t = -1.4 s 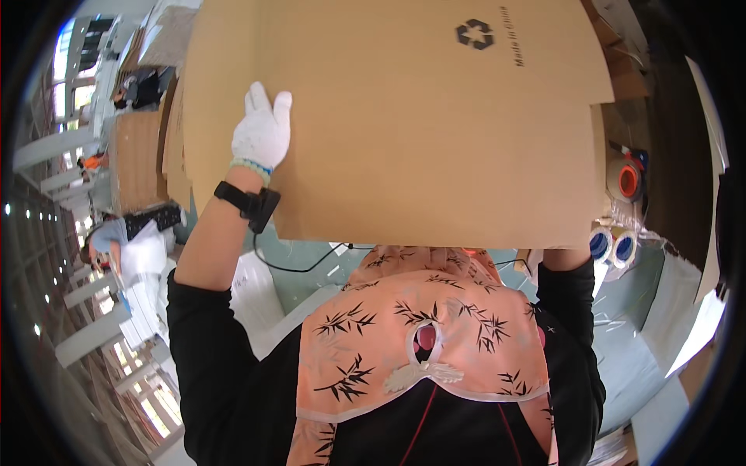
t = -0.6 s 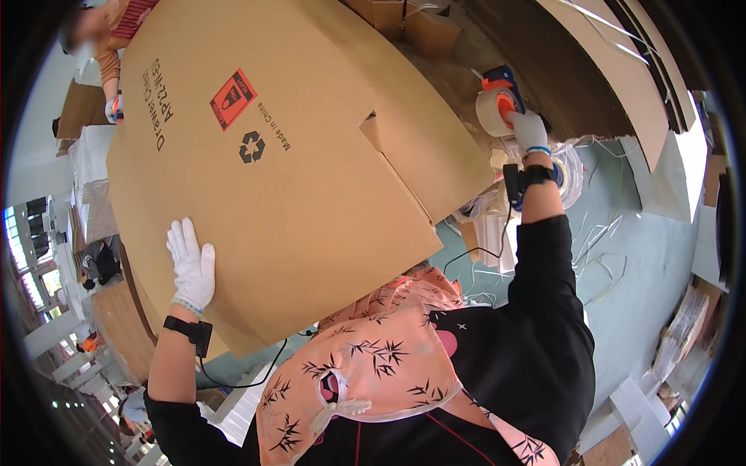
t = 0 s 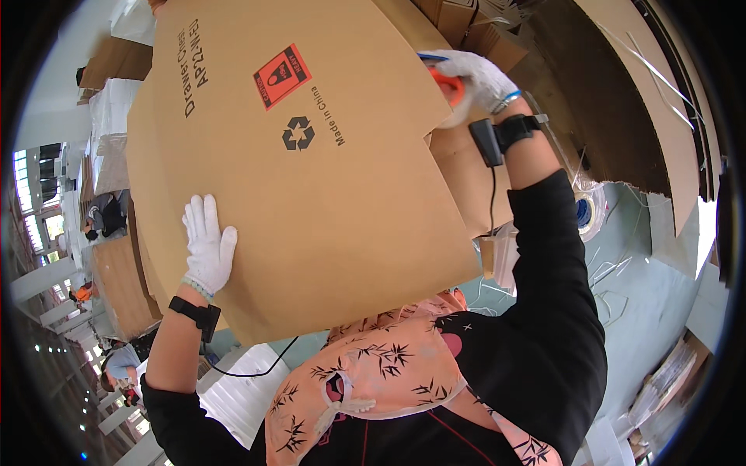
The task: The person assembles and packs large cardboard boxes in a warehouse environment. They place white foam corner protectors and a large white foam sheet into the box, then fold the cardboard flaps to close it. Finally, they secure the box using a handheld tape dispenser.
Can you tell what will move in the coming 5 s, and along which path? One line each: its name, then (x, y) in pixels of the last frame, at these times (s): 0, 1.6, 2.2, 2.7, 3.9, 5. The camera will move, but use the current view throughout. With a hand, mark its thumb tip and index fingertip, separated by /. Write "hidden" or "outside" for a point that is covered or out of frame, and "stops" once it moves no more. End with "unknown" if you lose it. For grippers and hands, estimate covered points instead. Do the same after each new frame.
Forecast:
large printed cardboard box: (303, 151) (280, 234) (270, 223) (222, 162) (231, 132) (247, 148)
orange and blue tape dispenser: (449, 87) (211, 246) (437, 308) (539, 142) hidden (551, 155)
small folded cardboard insert: hidden hidden hidden hidden (503, 89) (413, 83)
left hand: (228, 233)/(207, 200) (273, 251)/(245, 202) (180, 249)/(219, 226) (230, 320)/(220, 311) (202, 341)/(193, 348) (210, 296)/(189, 285)
right hand: (444, 74)/(425, 68) (222, 259)/(220, 251) (454, 299)/(449, 277) (555, 140)/(555, 128) (512, 96)/(523, 78) (437, 137)/(451, 122)

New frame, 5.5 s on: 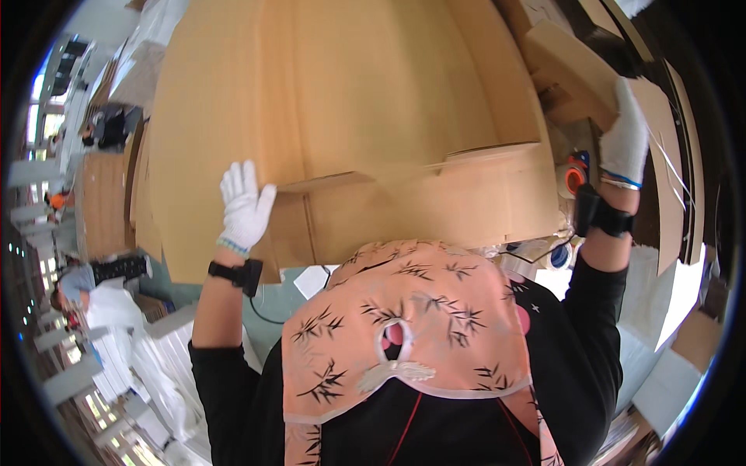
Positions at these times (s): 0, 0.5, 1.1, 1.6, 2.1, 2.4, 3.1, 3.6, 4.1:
large printed cardboard box: (350, 93) (300, 113) (299, 97) (347, 92) (386, 44) (367, 38) (357, 35) outside (301, 24)
small folded cardboard insert: (571, 70) (311, 155) (378, 121) hidden hidden hidden hidden hidden hidden
rectangular cardboard panel: (661, 163) (661, 163) (661, 163) (661, 163) (661, 163) (666, 138) (692, 106) (266, 74) (371, 94)
left hand: (269, 188)/(244, 164) (291, 160)/(271, 129) (305, 155)/(286, 120) (302, 165)/(305, 158) (271, 205)/(259, 175) (258, 203)/(248, 175) (265, 190)/(251, 154) (255, 108)/(259, 97) (297, 180)/(286, 161)
right hand: (613, 80)/(599, 71) (296, 150)/(322, 159) (396, 99)/(386, 93) (518, 139)/(522, 138) (660, 188)/(672, 184) (665, 199)/(674, 196) unknown

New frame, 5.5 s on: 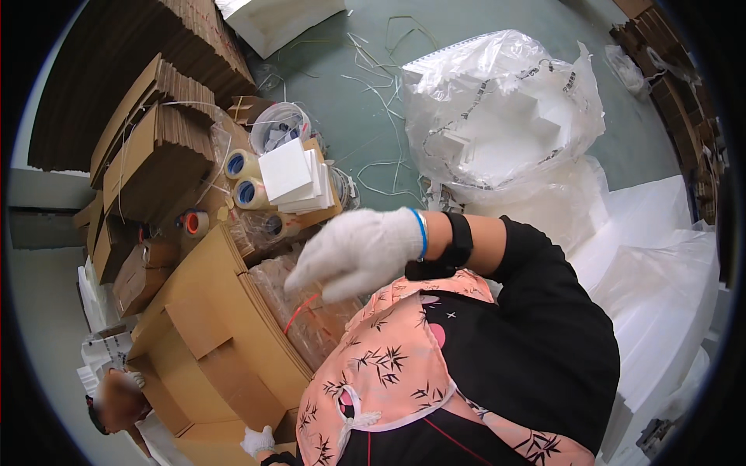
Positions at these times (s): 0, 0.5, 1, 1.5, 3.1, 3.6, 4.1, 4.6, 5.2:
large printed cardboard box: (198, 379) (217, 325) (217, 325) (217, 325) (217, 325) (224, 436) (204, 416) (176, 389) (182, 395)
white foam corner protector: hidden hidden hidden (500, 144) (218, 464) (205, 443) stops
white foam corner protector: hidden hidden hidden (510, 150) (205, 455) (245, 434) (179, 356) (170, 347) (170, 347)
small white foam slab: (284, 170) (284, 170) (284, 170) (284, 170) hidden hidden hidden (287, 163) (292, 124)
left hand: (270, 434)/(254, 435) (344, 362)/(337, 360) (347, 363)/(362, 361) (365, 334)/(358, 335) outside (296, 454)/(279, 456) (296, 448)/(277, 450) (296, 461)/(281, 460) (295, 453)/(282, 454)
right hand: (339, 293)/(311, 284) (496, 121)/(502, 119) (489, 94)/(499, 98) (515, 150)/(523, 154) (199, 436)/(187, 441) (234, 427)/(223, 423) (187, 344)/(175, 350) (315, 150)/(336, 152) (338, 122)/(337, 124)

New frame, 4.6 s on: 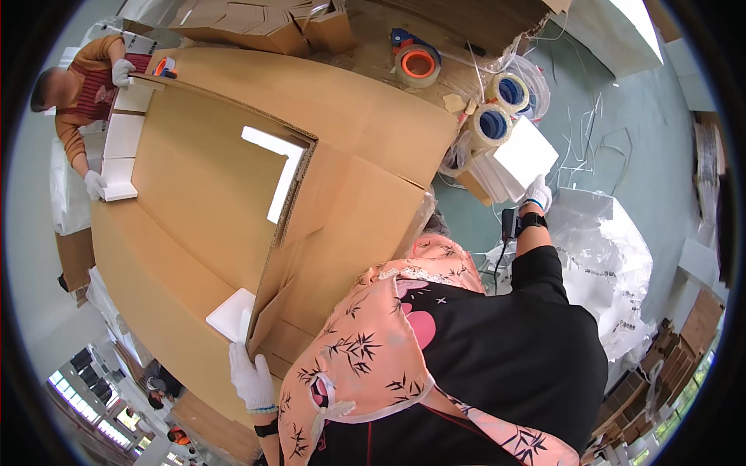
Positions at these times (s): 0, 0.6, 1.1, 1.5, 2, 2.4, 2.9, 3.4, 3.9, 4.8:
large printed cardboard box: (198, 210) (192, 219) (191, 241) (204, 246) (169, 242) (167, 221) (162, 211) outside stops
small white foam slab: (527, 151) (561, 141) (214, 246) (257, 250) (245, 284) stops
left hand: (259, 359)/(240, 344) (265, 352)/(246, 339) (271, 320)/(250, 307) (272, 314)/(249, 301) (272, 348)/(250, 337) (287, 333)/(264, 317) (279, 325)/(256, 304) outside outside outside
right hand: (538, 165)/(537, 178) (564, 173)/(561, 169) (278, 159)/(248, 157) (291, 198)/(269, 204) outside outside outside outside outside outside

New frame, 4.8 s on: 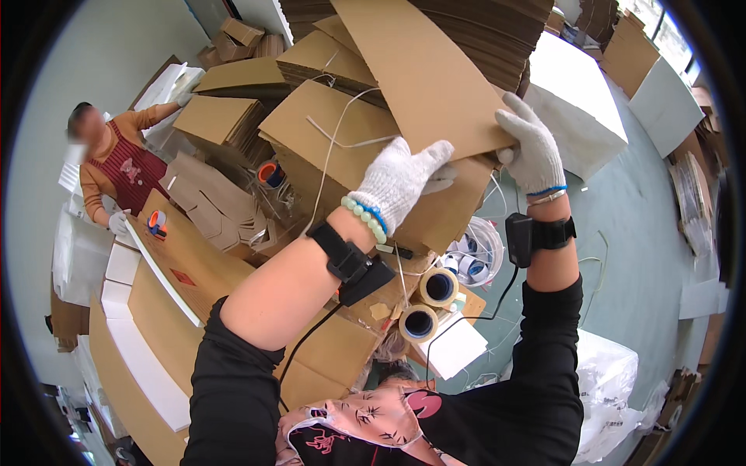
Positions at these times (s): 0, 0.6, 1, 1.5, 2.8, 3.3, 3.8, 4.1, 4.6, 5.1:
long creased cardboard strip: (425, 76) (242, 330) (217, 411) (172, 402) (209, 383) hidden hidden hidden hidden hidden
large white foam sheet: hidden hidden hidden hidden hidden hidden hidden outside (140, 371) (150, 363)
left hand: (443, 147)/(441, 145) (97, 410)/(102, 348) (140, 447)/(139, 435) outside unknown
right hand: (503, 114)/(495, 100) (519, 361)/(508, 356) outside/(376, 441) (193, 391)/(183, 371) (228, 350)/(217, 341) outside outside outside (205, 390)/(191, 367) (207, 394)/(188, 391)

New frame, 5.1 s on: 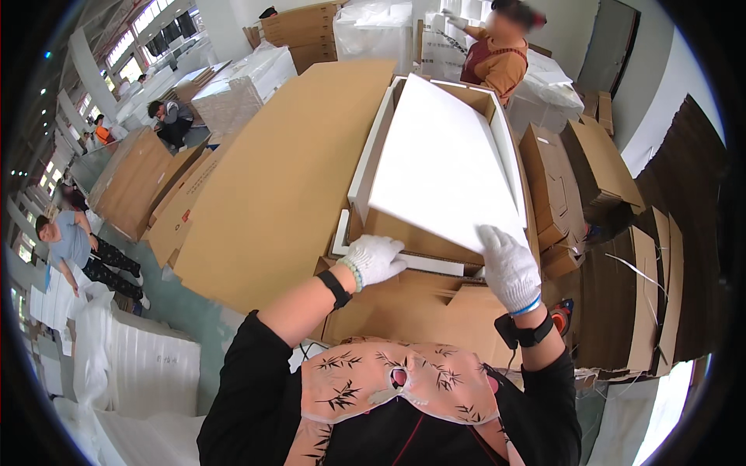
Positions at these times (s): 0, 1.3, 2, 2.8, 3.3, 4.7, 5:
large printed cardboard box: (373, 186) (351, 180) (429, 211) (193, 185) stops
large white foam sheet: (443, 163) (431, 186) hidden hidden hidden hidden hidden
flat unfolded cardboard box: (402, 315) (402, 315) (402, 315) (402, 315) (402, 315) (296, 204) (338, 171)
left hand: (402, 262)/(395, 251) (242, 317)/(245, 310) (269, 306)/(264, 297) (240, 364)/(240, 364) (241, 383)/(242, 383) (205, 263)/(206, 256) (238, 272)/(231, 247)
right hand: (491, 249)/(484, 227) (492, 261)/(480, 255) (508, 352)/(512, 336) (336, 325)/(330, 302) (311, 331)/(304, 302) (333, 275)/(335, 268) (383, 279)/(391, 273)

